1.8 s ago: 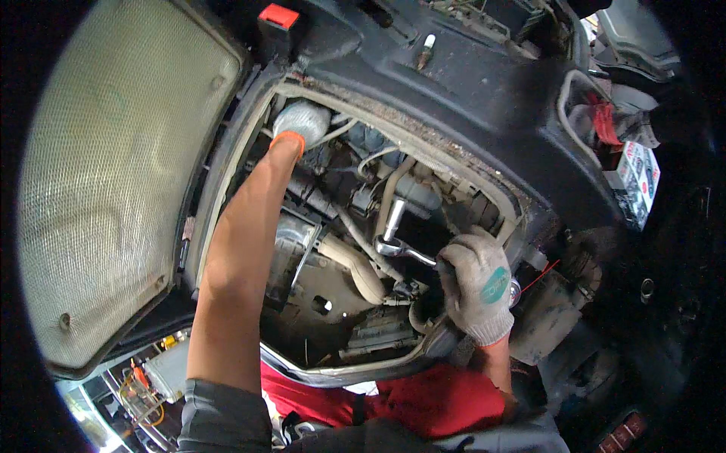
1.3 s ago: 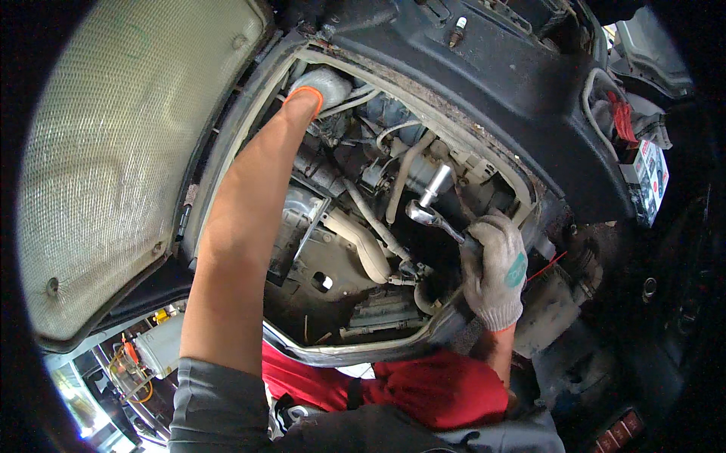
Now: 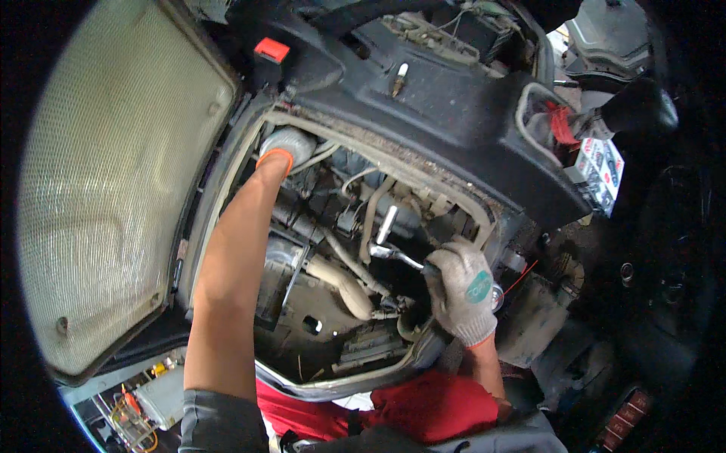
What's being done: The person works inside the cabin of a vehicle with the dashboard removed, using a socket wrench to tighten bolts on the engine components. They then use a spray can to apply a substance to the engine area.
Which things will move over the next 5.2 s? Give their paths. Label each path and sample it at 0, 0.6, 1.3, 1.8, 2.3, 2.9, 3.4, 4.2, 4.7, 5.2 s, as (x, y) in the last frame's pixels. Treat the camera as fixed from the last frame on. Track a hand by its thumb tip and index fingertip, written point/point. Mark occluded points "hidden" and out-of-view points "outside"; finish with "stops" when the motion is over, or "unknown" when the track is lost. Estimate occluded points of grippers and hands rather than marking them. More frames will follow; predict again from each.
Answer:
chrome ratchet socket wrench: (391, 253) (391, 254) (386, 252) (380, 256) (382, 260) (394, 254) (391, 258) (399, 249) (395, 234) (398, 234)
left hand: (312, 138)/(308, 137) (301, 145)/(298, 146) (303, 153)/(298, 153) (298, 142)/(301, 130) (294, 146)/(298, 133) (286, 148)/(281, 149) (285, 150)/(283, 145) (295, 148)/(298, 131) (287, 143)/(286, 135) (286, 142)/(282, 142)
right hand: (435, 275)/(434, 257) (428, 280)/(429, 259) (428, 280)/(432, 257) (430, 281)/(431, 260) (426, 288)/(432, 262) (431, 284)/(439, 260) (431, 286)/(439, 263) (433, 284)/(443, 259) (428, 276)/(441, 255) (429, 278)/(442, 256)

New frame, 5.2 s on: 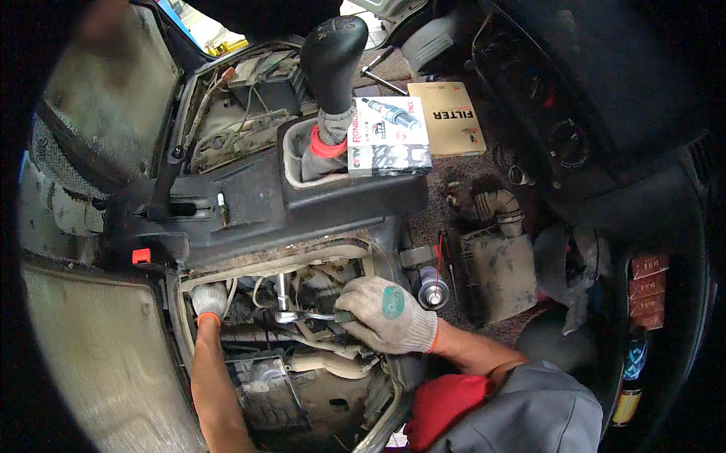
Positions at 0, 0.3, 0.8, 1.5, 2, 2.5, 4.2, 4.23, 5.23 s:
chrome ratchet socket wrench: (296, 315) (303, 312) (308, 313) (303, 314) (323, 296) (318, 298) (301, 307) (304, 306) (290, 314)
left hand: (217, 288)/(216, 289) (224, 285)/(222, 282) (222, 286)/(220, 281) (225, 289)/(224, 287) (213, 302)/(209, 293) (222, 285)/(223, 286) (218, 279)/(219, 267) (219, 279)/(219, 267) (220, 284)/(220, 273)
right hand: (349, 326)/(340, 306) (350, 323)/(341, 303) (354, 324)/(344, 304) (353, 320)/(345, 302) (358, 314)/(350, 297) (357, 316)/(349, 299) (345, 337)/(340, 312) (345, 337)/(341, 311) (333, 340)/(329, 320)

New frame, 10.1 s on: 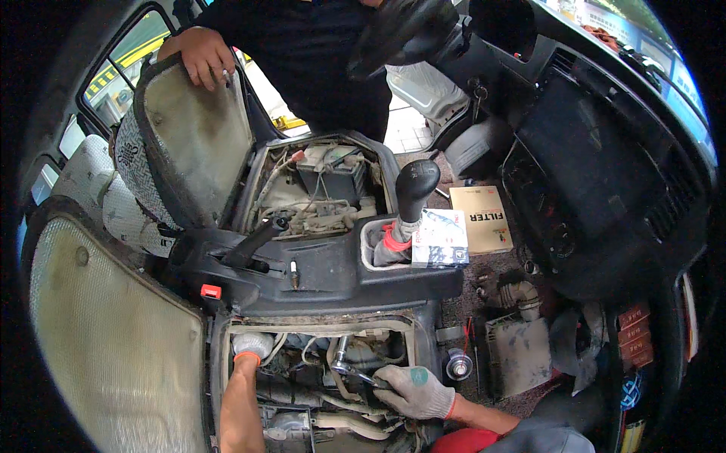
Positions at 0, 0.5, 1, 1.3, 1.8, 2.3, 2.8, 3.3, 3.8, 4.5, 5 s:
chrome ratchet socket wrench: (348, 370) (356, 367) (360, 368) (358, 367) (377, 355) (359, 370) (406, 310) (342, 384) (341, 386) (354, 384) (350, 382)
right hand: (379, 394)/(377, 377) (384, 392)/(383, 376) (385, 392)/(382, 376) (385, 393)/(382, 376) (391, 389)/(393, 369) (384, 398)/(387, 379) (408, 365)/(411, 347) (377, 405)/(374, 390) (375, 409)/(374, 391) (383, 406)/(381, 390) (382, 405)/(380, 389)

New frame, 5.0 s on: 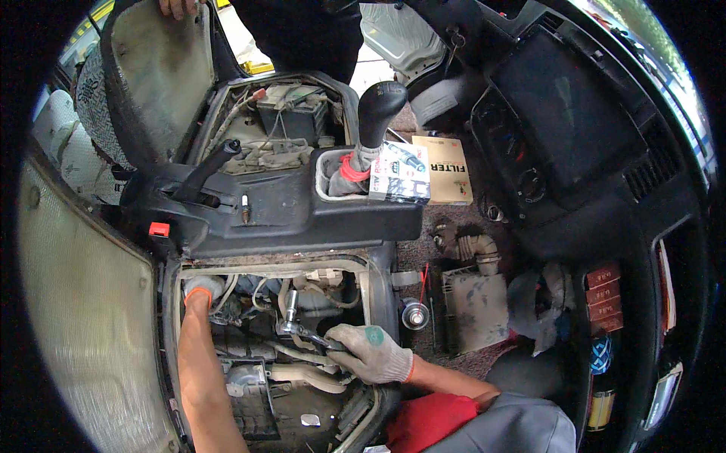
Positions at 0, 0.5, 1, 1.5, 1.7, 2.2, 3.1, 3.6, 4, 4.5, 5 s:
left hand: (218, 277)/(215, 274) (212, 283)/(211, 279) (213, 287)/(211, 286) (214, 289)/(211, 288) (214, 288)/(212, 288) (217, 286)/(214, 286) (215, 283)/(212, 280) (218, 278)/(216, 275) (214, 284)/(213, 285) stops

